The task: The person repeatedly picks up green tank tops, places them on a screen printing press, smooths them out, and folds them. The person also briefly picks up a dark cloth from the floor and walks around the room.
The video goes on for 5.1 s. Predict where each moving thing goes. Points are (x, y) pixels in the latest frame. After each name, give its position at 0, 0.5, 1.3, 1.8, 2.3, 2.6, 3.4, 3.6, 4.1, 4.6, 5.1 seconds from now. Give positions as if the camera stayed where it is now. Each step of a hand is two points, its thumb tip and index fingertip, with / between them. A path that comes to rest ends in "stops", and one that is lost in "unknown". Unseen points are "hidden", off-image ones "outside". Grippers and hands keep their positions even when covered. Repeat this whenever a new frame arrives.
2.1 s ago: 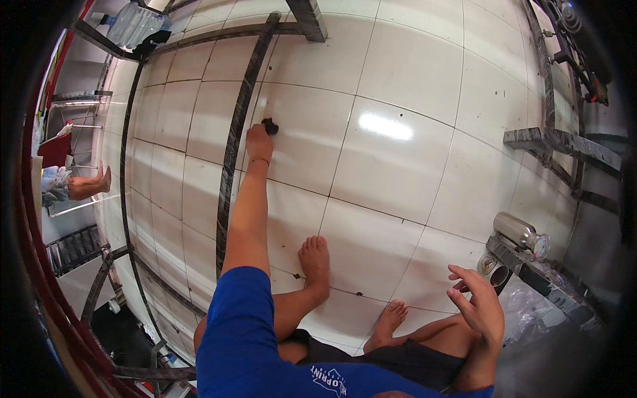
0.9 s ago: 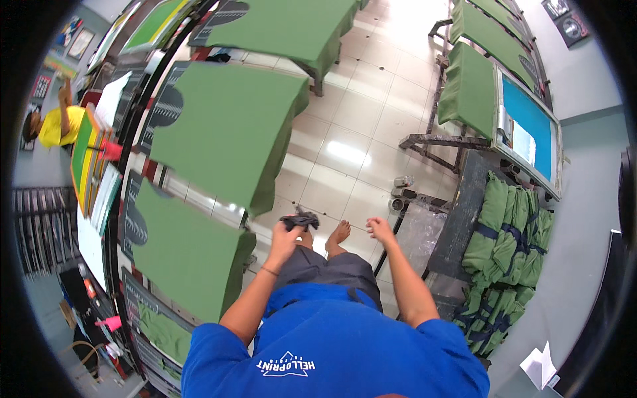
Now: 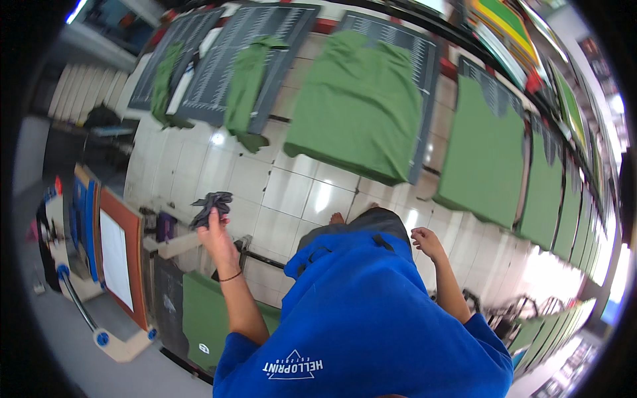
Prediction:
dark crumpled cloth: (211, 208) (175, 179) (105, 161) (113, 152) hidden hidden hidden hidden hidden hidden hidden
left hand: (212, 208)/(214, 206) (174, 185)/(174, 181) (105, 161)/(105, 161) (113, 151)/(115, 151) (83, 119)/(86, 118) (124, 109)/(126, 111) (121, 118)/(125, 121) (118, 118)/(123, 122) (156, 145)/(159, 153) (277, 119)/(287, 120) (291, 117)/(300, 126)
right hand: (413, 234)/(411, 234) (248, 161)/(252, 166) (136, 141)/(140, 141) (130, 108)/(133, 111) (145, 89)/(146, 92) (129, 104)/(132, 108) (152, 154)/(154, 159) (155, 150)/(157, 154) (185, 185)/(190, 186) (256, 225)/(257, 222) (416, 176)/(429, 187)

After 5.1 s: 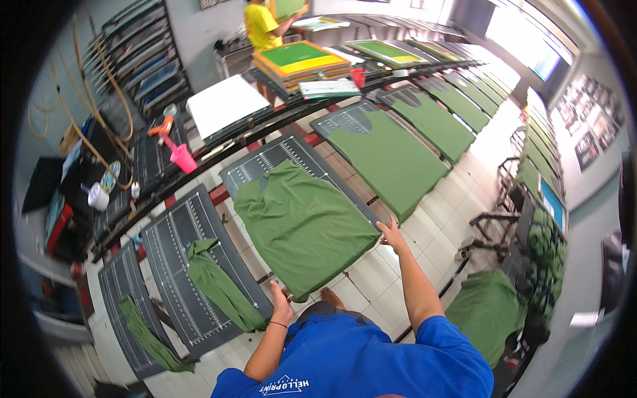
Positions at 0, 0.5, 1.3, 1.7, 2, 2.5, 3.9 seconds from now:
green tank top: (301, 229) (307, 230) (322, 242) (310, 219) (305, 210) (301, 204) (301, 207)
left hand: (272, 281)/(281, 280) (287, 308)/(294, 305) (313, 323)/(311, 325) (267, 200)/(261, 192) (264, 196)/(261, 197) (251, 180)/(247, 180) (254, 231)/(245, 232)
right hand: (379, 223)/(390, 217) (386, 238)/(390, 245) (424, 271)/(421, 275) (301, 179)/(296, 173) (306, 175)/(304, 172) (309, 147)/(310, 146) (340, 177)/(341, 174)

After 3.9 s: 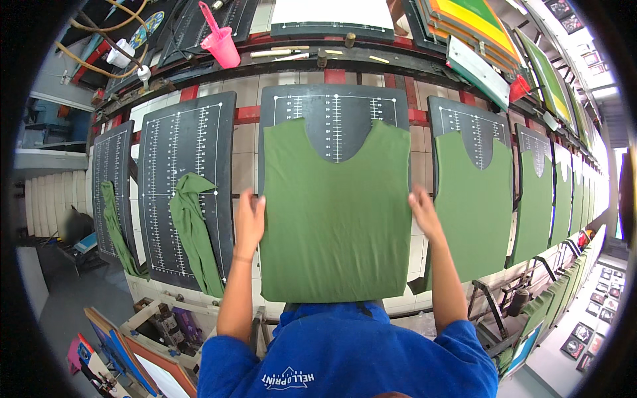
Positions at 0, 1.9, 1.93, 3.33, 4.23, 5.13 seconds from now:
green tank top: (335, 217) (336, 219) (336, 218) (341, 219) (328, 225) (301, 234)
left hand: (263, 196)/(253, 189) (250, 190)/(246, 184) (255, 179)/(251, 173) (299, 266)/(283, 247) outside (130, 239)/(138, 242)
right hand: (410, 195)/(415, 186) (303, 245)/(292, 216) (303, 233)/(295, 202) (370, 142)/(373, 113) (361, 148)/(371, 124) (223, 250)/(220, 255)

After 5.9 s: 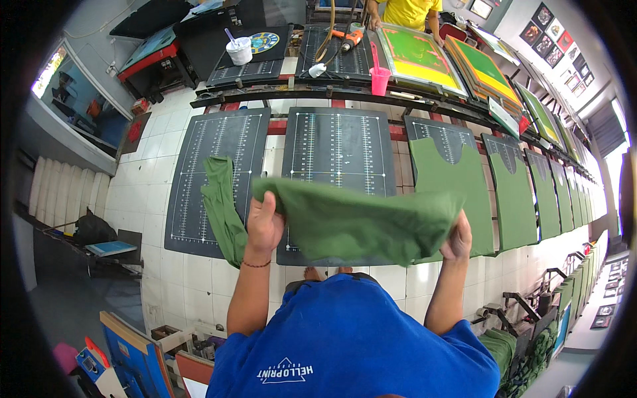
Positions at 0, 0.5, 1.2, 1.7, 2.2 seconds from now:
green tank top: (358, 221) (342, 144) (335, 190) (335, 228) (340, 215)
left hand: (288, 202)/(300, 185) (260, 95)/(271, 95) (273, 222)/(276, 229) (269, 280)/(269, 287) (295, 193)/(293, 185)
right hand: (447, 215)/(433, 205) (439, 107)/(427, 106) (401, 222)/(396, 218) (393, 286)/(393, 287) (387, 202)/(391, 194)

